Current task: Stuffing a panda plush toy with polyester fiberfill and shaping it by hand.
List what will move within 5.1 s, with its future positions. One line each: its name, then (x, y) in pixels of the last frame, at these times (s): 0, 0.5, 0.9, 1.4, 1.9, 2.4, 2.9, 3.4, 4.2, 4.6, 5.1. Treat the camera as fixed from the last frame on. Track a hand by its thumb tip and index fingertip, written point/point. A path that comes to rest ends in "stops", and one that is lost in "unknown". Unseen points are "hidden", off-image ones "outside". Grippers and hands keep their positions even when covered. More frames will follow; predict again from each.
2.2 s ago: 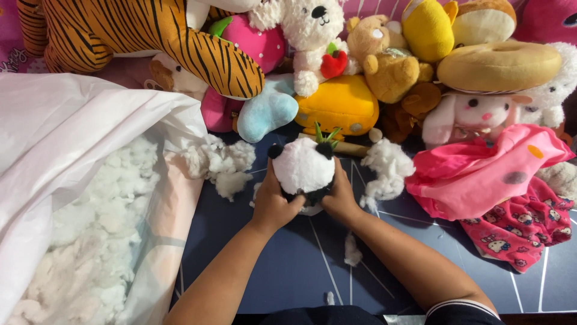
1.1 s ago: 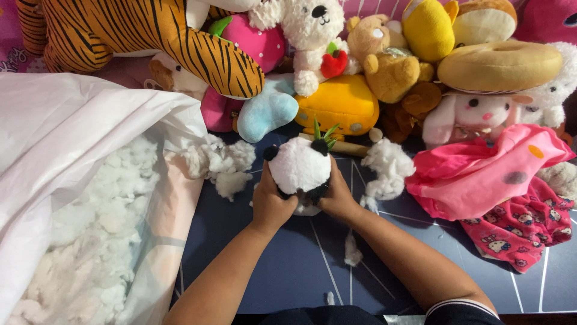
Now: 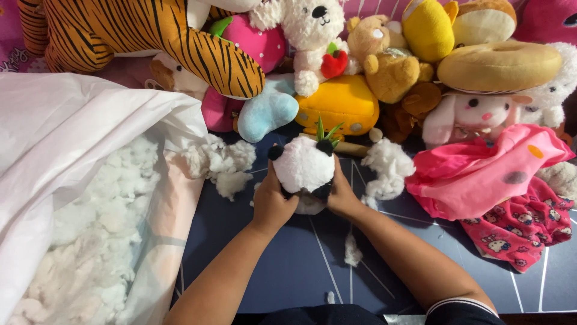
black and white panda plush: (303, 172) (303, 172) (307, 172) (307, 172) (307, 173) (306, 173) (304, 173) (301, 172) (298, 158) (320, 163) (308, 177)
left hand: (293, 189)/(269, 151) (294, 189)/(269, 150) (300, 193)/(274, 151) (307, 196)/(273, 146) (304, 193)/(273, 147) (304, 190)/(272, 149) (298, 191)/(270, 152) (293, 186)/(266, 152) (302, 175)/(270, 163) (283, 172)/(268, 150) (317, 191)/(288, 159)
right hand: (306, 192)/(323, 147) (308, 192)/(324, 147) (309, 186)/(323, 147) (307, 194)/(324, 148) (309, 191)/(323, 150) (309, 189)/(322, 150) (313, 189)/(323, 149) (306, 201)/(319, 148) (311, 182)/(358, 138) (346, 163)/(356, 129) (323, 180)/(327, 145)

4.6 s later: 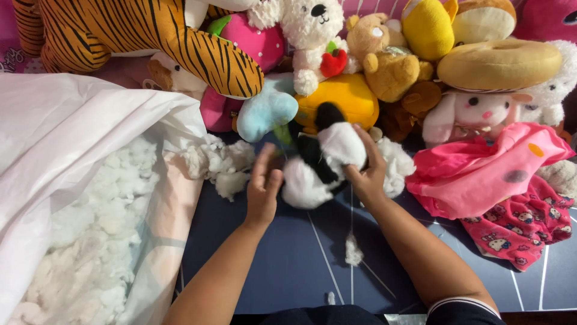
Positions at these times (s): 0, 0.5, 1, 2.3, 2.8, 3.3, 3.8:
black and white panda plush: (320, 162) (308, 177) (307, 175) (304, 175) (291, 167) (282, 166) (289, 165)
small fiberfill tuft: (353, 251) (353, 251) (353, 251) (353, 251) (353, 251) (338, 222) (320, 187)
left hand: (282, 171)/(268, 150) (318, 190)/(288, 159) (313, 189)/(283, 159) (304, 186)/(278, 159) (293, 179)/(266, 153) (273, 168)/(248, 150) (283, 172)/(252, 165)
right hand: (346, 162)/(356, 128) (323, 179)/(327, 144) (316, 184)/(335, 143) (321, 183)/(326, 145) (322, 179)/(335, 139) (339, 253)/(336, 248) (310, 192)/(310, 183)

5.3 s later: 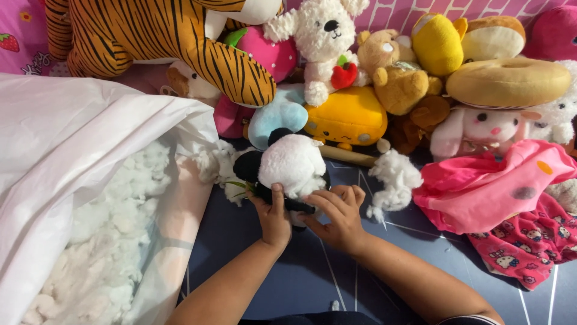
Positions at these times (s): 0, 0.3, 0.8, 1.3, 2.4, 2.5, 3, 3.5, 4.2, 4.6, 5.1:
black and white panda plush: (288, 177) (295, 181) (293, 181) (284, 178) (302, 192) (299, 189) (316, 178) (327, 197) (326, 189) (323, 189) (318, 198)
left hand: (282, 182)/(246, 181) (294, 186)/(255, 175) (286, 184)/(251, 177) (275, 182)/(244, 181) (288, 205)/(293, 180) (286, 199)/(288, 179) (281, 175)/(293, 164) (316, 212)/(294, 158) (336, 225)/(300, 167) (305, 199)/(268, 165) (290, 178)/(301, 172)
right hand: (298, 212)/(303, 196) (300, 214)/(312, 213) (300, 214)/(307, 213) (294, 220)/(302, 203) (325, 218)/(337, 206) (322, 214)/(333, 201) (341, 178)/(349, 138) (336, 195)/(336, 145) (341, 192)/(348, 160) (330, 189)/(333, 153) (318, 205)/(324, 174)

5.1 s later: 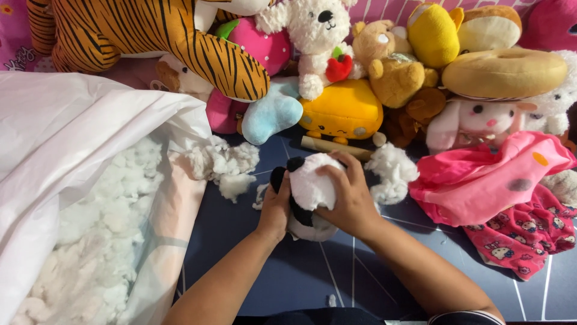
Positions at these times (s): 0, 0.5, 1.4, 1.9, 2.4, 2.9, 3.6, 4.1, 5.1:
black and white panda plush: (315, 194) (324, 199) (321, 197) (316, 191) (323, 197) (309, 181) (311, 187) (312, 189) (205, 150)
left hand: (287, 174)/(298, 167) (310, 184)/(316, 180) (296, 184)/(304, 181) (288, 181)/(300, 176) (297, 185)/(310, 182) (295, 175)/(294, 166) (305, 182)/(299, 168) (315, 186)/(308, 179) (194, 157)/(167, 160)
right hand: (315, 201)/(321, 170) (318, 191)/(310, 175) (321, 197)/(300, 184) (314, 193)/(292, 190) (323, 191)/(302, 186) (317, 182)/(316, 150) (324, 185)/(319, 152) (326, 185)/(319, 154) (290, 203)/(284, 191)

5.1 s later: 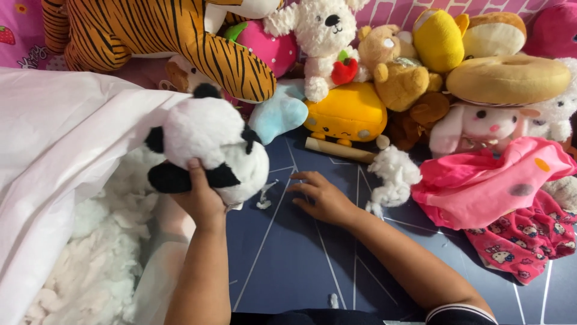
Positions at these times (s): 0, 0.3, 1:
black and white panda plush: (212, 147) (203, 148) (287, 169)
left hand: (202, 153)/(175, 156) (189, 150)/(161, 157) (265, 168)/(258, 161)
right hand: (294, 200)/(288, 189) (248, 220)/(242, 193) (341, 170)/(342, 159)

